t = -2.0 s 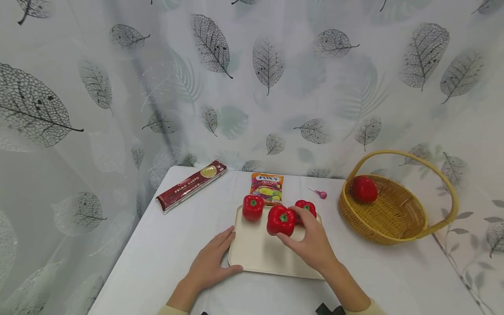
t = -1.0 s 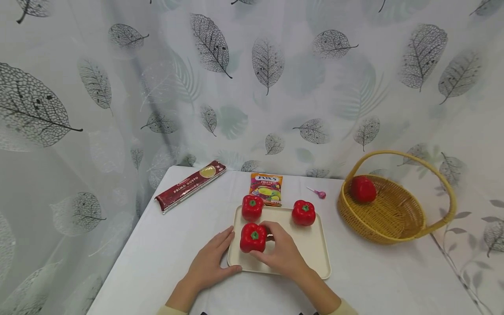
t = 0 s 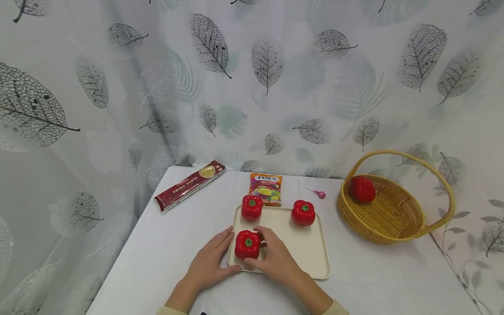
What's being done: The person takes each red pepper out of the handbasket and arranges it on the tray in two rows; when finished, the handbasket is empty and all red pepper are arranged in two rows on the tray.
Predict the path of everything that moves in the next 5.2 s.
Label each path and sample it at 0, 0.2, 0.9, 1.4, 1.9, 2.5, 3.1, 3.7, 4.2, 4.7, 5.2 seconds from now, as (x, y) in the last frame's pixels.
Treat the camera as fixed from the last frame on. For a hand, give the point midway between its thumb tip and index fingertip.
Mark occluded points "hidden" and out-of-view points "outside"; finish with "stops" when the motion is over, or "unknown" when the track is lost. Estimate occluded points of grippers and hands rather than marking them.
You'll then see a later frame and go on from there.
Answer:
right hand: (250, 244) (250, 244) (255, 240) (275, 227) (303, 213) (340, 200) (366, 191) (371, 191) (371, 189) (369, 190) (367, 192)

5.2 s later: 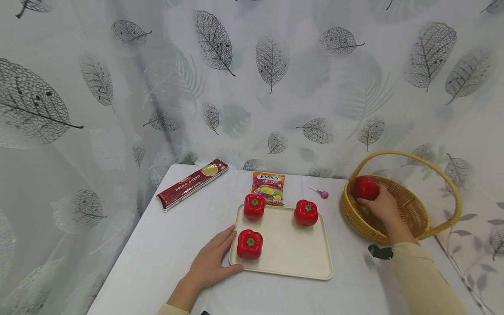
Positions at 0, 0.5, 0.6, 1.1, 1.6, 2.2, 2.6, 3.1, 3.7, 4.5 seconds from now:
red bell pepper: (366, 189) (370, 187) (371, 187) (375, 186) (375, 189) (376, 191) (375, 190) (371, 197) (362, 213) (333, 236)
right hand: (371, 192) (375, 190) (377, 189) (384, 186) (384, 186) (382, 186) (379, 186) (374, 194) (364, 211) (332, 233)

